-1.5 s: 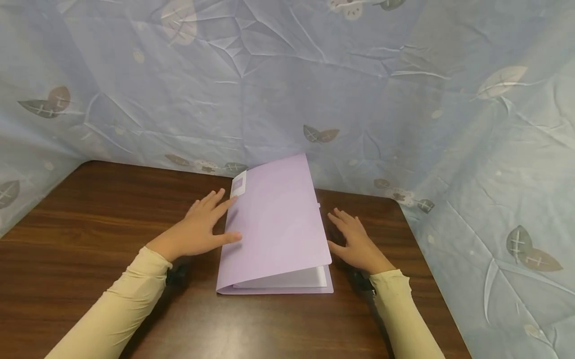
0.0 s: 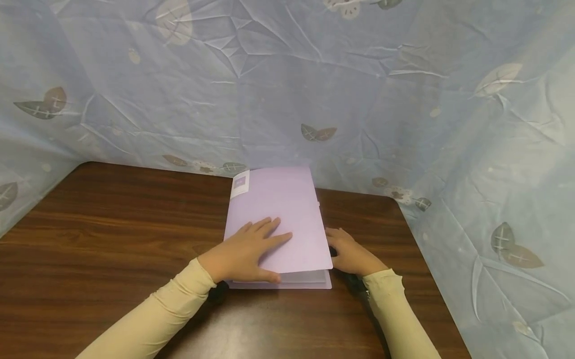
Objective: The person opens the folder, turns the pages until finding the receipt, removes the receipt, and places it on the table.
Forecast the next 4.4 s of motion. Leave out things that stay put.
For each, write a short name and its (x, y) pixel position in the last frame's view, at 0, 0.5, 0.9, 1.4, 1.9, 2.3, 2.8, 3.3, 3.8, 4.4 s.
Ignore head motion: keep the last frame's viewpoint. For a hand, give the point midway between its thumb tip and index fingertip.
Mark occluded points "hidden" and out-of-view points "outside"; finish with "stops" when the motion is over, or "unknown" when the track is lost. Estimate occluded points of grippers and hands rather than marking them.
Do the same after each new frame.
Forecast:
purple folder: (278, 227) (278, 226) (276, 224) (276, 222) (271, 218) (265, 218) (257, 221) (247, 224) (230, 221) (228, 228)
left hand: (285, 256) (282, 251) (278, 248) (277, 247) (268, 238) (256, 235) (247, 228) (237, 226) (179, 213) (166, 245)

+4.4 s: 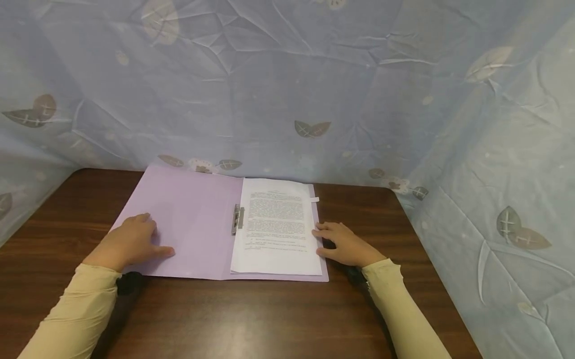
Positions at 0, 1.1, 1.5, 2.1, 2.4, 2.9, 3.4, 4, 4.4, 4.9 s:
purple folder: (226, 226) (212, 220) (213, 225) (208, 223) (212, 225) (204, 222) stops
left hand: (164, 247) (177, 235) (187, 234) (186, 235) unknown
right hand: (315, 242) (312, 235) (314, 238) (313, 238) (314, 240) (312, 212) (310, 198) (308, 199) (306, 199) (309, 190)

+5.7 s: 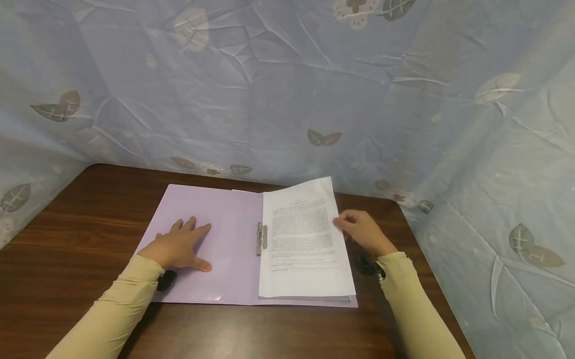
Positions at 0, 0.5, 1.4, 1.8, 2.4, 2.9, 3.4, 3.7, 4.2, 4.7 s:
white printed pages: (304, 238) (306, 237) (310, 237) (309, 235) (310, 235) (310, 230) (291, 224) (268, 219) (239, 224) (236, 237)
right hand: (334, 225) (338, 223) (341, 230) (342, 232) (343, 229) (341, 212) (298, 189) (257, 189) (221, 211) (226, 236)

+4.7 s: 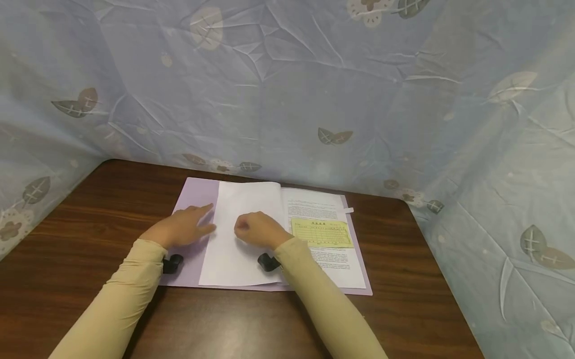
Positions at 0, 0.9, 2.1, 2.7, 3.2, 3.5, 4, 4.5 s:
yellow receipt: (322, 232) (322, 232) (322, 232) (334, 229) (333, 229) (333, 230) (334, 229) (367, 236)
left hand: (214, 218) (217, 235) (217, 236) unknown
right hand: (236, 232) (326, 209) (344, 224) (342, 227) (345, 226) (346, 225) (349, 220) (380, 222)

